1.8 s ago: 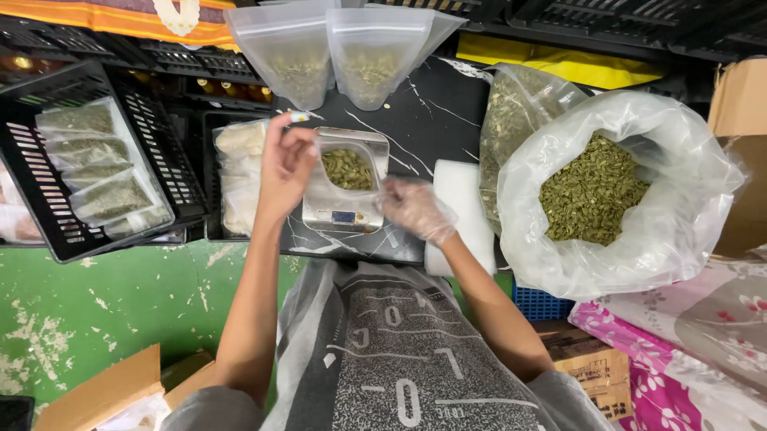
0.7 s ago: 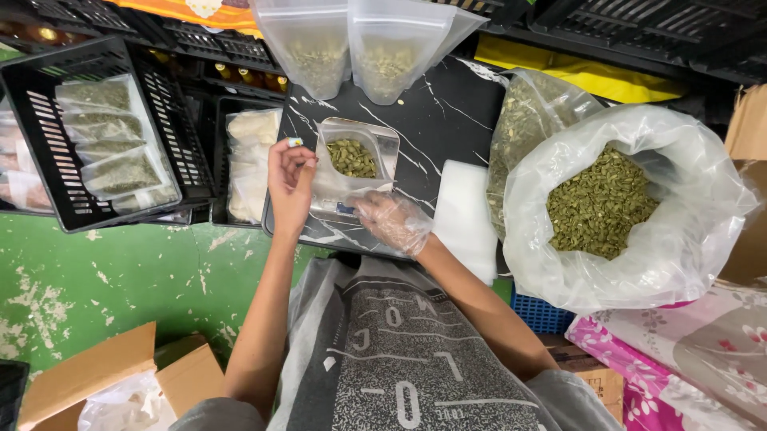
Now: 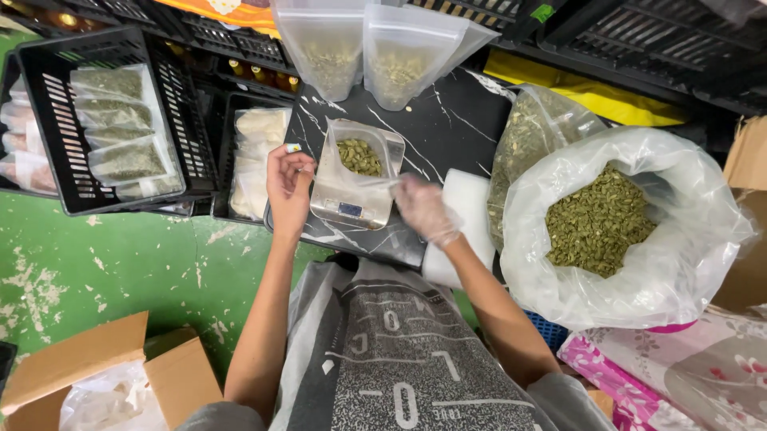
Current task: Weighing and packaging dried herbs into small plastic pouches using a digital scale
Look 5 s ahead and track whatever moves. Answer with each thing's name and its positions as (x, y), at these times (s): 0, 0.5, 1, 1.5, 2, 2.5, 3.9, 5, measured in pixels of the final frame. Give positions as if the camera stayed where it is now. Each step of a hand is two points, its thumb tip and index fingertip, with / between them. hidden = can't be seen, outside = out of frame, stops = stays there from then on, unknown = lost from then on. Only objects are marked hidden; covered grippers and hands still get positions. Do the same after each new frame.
translucent zip pouch of green herbs: (361, 158) (361, 158) (361, 158) (361, 158) (361, 158) (353, 159) (348, 163) (402, 54)
left hand: (307, 166)/(295, 147) (320, 126)/(314, 106) (309, 117)/(298, 100) (549, 258)/(574, 242) (464, 237)/(475, 214) (317, 147)/(300, 98) (338, 145)/(308, 123) (469, 35)/(457, 9)
right hand: (386, 190)/(394, 191) (405, 108)/(412, 110) (417, 117)/(420, 124) (632, 227)/(618, 229) (482, 171)/(474, 140) (348, 200)/(366, 134) (359, 153)/(359, 151) (549, 109)/(555, 91)

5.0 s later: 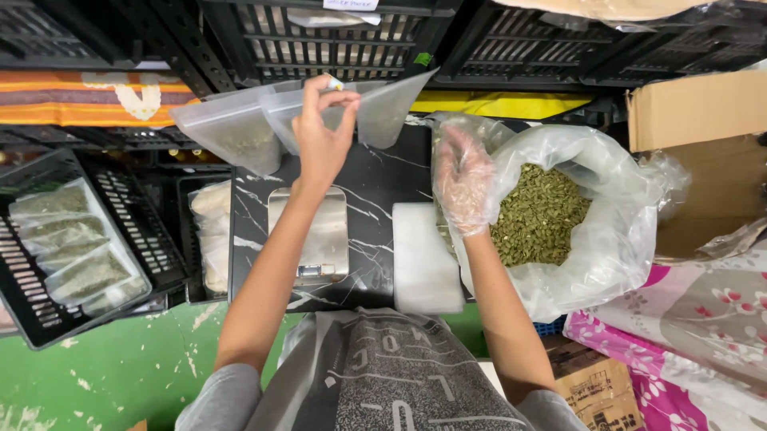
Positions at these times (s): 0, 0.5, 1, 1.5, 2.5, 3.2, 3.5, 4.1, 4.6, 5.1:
stack of empty plastic pouches: (425, 257) (425, 257) (430, 267) (403, 251) (427, 266) (410, 241) (399, 236) (397, 224) stops
left hand: (354, 100)/(334, 85) (404, 230)/(401, 201) (414, 244)/(408, 199) (380, 221)/(358, 181) (407, 241)/(373, 217) (421, 233)/(412, 181) (395, 240)/(393, 184) (382, 226)/(379, 183) (381, 236)/(385, 223) (384, 279)/(398, 237)
right hand: (443, 144)/(444, 126) (408, 205)/(407, 202) (404, 216)/(403, 206) (417, 199)/(417, 195) (401, 241)/(393, 204) (400, 154)/(389, 152) (405, 187)/(394, 162) (395, 215)/(393, 208) (404, 231)/(412, 227) (400, 229)/(406, 227)

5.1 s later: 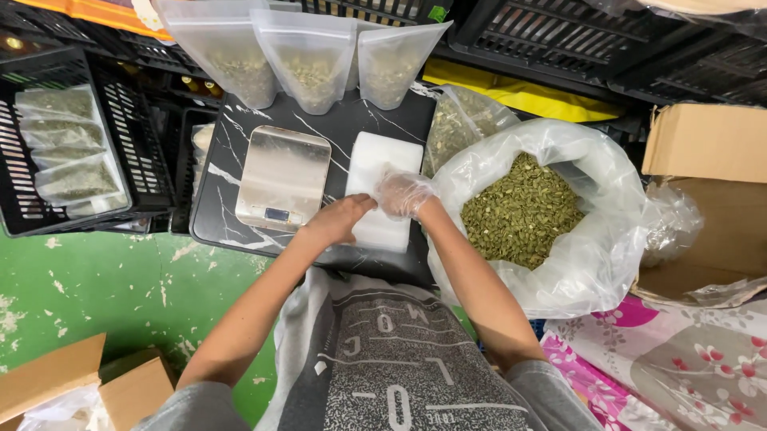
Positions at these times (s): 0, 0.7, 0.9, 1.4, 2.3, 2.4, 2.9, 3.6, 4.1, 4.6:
translucent zip pouch: hidden hidden hidden (392, 202) (387, 165) (385, 167) (384, 186) (383, 185) (371, 178) (357, 185)
left hand: (350, 244)/(374, 205) (352, 239)/(366, 206) (358, 230)/(372, 209) (370, 202)/(377, 184) (394, 212)/(366, 178) (394, 214)/(371, 178) (398, 228)/(380, 214) (391, 235)/(387, 237) (395, 226)/(391, 232) (393, 218)/(387, 226)
right hand: (381, 200)/(389, 200) (380, 227)/(387, 226) (378, 233)/(388, 231) (370, 220)/(361, 207) (392, 196)/(396, 202) (390, 195)/(395, 204) (390, 223)/(398, 227) (393, 223)/(405, 229) (404, 212)/(408, 221) (405, 206)/(395, 204)

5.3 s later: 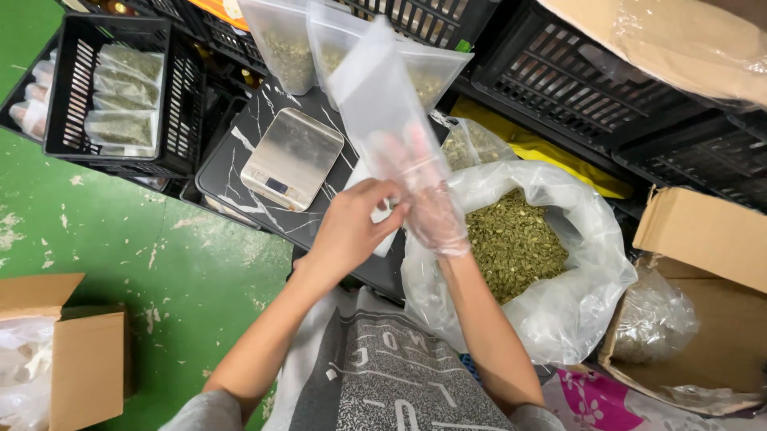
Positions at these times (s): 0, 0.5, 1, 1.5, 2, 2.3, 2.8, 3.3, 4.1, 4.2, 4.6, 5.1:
translucent zip pouch: (383, 110) (387, 124) (376, 135) (377, 145) (377, 148) (378, 153) (374, 153) (374, 155) (374, 156) (373, 159) (369, 164) (356, 180)
left hand: (408, 207)/(398, 206) (368, 218)/(360, 223) (386, 221)/(354, 221) (353, 206)/(353, 218) (382, 200)/(381, 193) (378, 197)/(377, 192) (373, 194)/(373, 188) (354, 178)/(373, 182) (366, 185)/(375, 182) (371, 191)/(374, 187) (383, 205)/(374, 183) (392, 210)/(405, 181)
right hand: (384, 184)/(373, 181) (395, 193)/(395, 182) (385, 199)/(398, 187) (397, 191)/(400, 164) (385, 191)/(412, 151) (393, 189)/(412, 155) (391, 189)/(407, 154) (386, 189)/(404, 155) (388, 194)/(406, 158) (390, 190)/(406, 158) (393, 192)/(403, 159) (406, 192)/(400, 176)

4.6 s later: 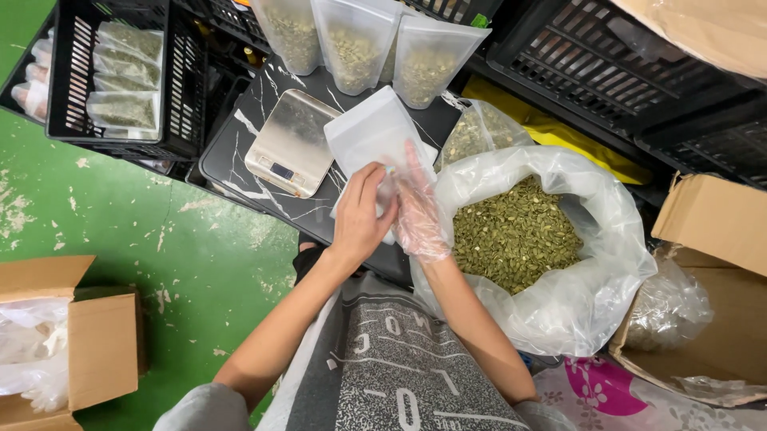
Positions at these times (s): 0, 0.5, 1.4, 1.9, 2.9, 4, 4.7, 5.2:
translucent zip pouch: (380, 151) (366, 166) (390, 161) (380, 165) (343, 161) (378, 189) (403, 196) (409, 197)
left hand: (394, 193)/(384, 171) (403, 199)/(417, 169) (331, 122)/(340, 96) (341, 131)/(351, 107) (314, 115)/(319, 93) (418, 236)/(438, 166) (424, 238)/(439, 173) (433, 240)/(447, 173)
right hand: (404, 180)/(414, 145) (417, 178)/(410, 162) (400, 134)/(372, 125) (392, 139)/(361, 132) (360, 159)/(350, 150) (507, 195)/(509, 185) (446, 208)/(452, 219) (459, 170)/(458, 199)

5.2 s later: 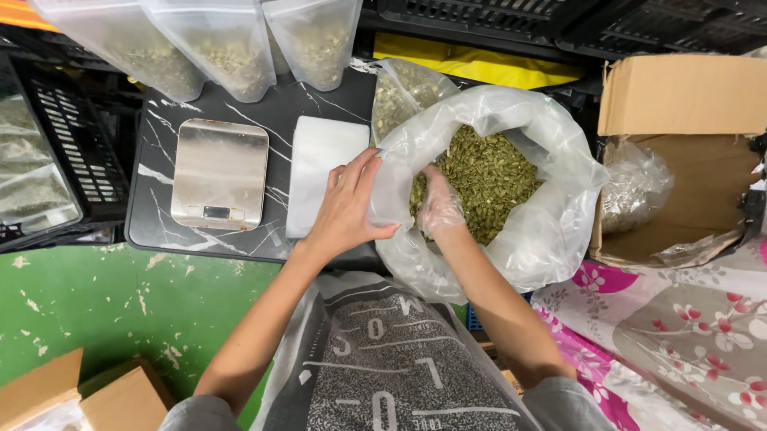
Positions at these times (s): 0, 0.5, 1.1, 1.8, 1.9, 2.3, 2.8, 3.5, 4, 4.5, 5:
translucent zip pouch: (354, 198) (352, 205) (370, 203) (384, 196) (383, 192) (382, 195) (382, 195) (394, 194) (390, 197) (393, 198) (385, 195)
handful of green herbs: (419, 195) (457, 183) (460, 188) hidden hidden hidden hidden hidden hidden hidden hidden
handful of green herbs: hidden hidden hidden hidden hidden hidden (439, 191) (491, 182) (451, 197) hidden hidden
left hand: (394, 229)/(382, 160) (402, 235)/(406, 160) (416, 233)/(413, 160) (424, 226)/(402, 159) (414, 221)/(372, 158) (412, 222)/(369, 164) (417, 224)/(384, 163) (432, 223)/(428, 159) (428, 226)/(414, 164) (425, 225)/(403, 161) (414, 223)/(380, 160)
right hand: (393, 152)/(405, 175) (475, 158)/(470, 167) (498, 153)/(483, 183) (467, 146)/(470, 153) (449, 166)/(458, 167) (398, 178)/(400, 188) (450, 170)/(432, 171) (522, 158)/(511, 179) (517, 158)/(516, 178) (494, 164)/(501, 171) (407, 191)/(411, 197)

